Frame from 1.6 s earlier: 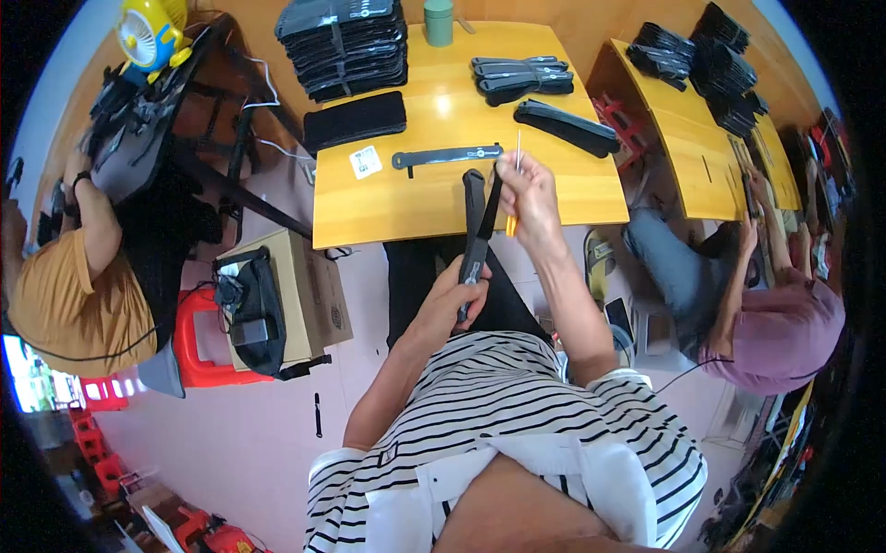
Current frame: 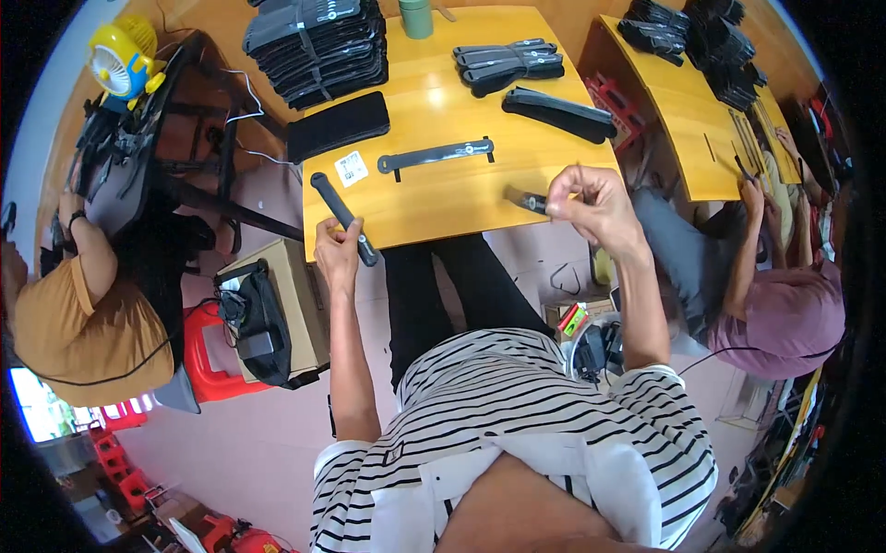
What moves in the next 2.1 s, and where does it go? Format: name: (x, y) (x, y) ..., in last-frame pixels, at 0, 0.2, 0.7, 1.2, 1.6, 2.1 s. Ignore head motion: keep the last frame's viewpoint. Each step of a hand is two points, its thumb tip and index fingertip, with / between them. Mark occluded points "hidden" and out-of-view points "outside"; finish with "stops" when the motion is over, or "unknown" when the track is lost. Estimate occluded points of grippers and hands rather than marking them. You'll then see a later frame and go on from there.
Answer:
dark gray strap with white logo: (530, 202) (486, 233) (462, 251) (441, 195) (439, 163) (439, 161)
thin metal tool with orange handle: (577, 196) (570, 231) (533, 216) (530, 188) (517, 157) (517, 152)
left hand: (357, 223)/(337, 222) (356, 213)/(339, 204) (436, 266)/(441, 263) (387, 199)/(388, 200) (380, 171)/(381, 171) (385, 168)/(382, 169)
right hand: (556, 201)/(556, 199) (547, 252)/(540, 242) (521, 237)/(515, 224) (504, 183)/(508, 186) (496, 155)/(496, 159) (497, 154)/(498, 156)

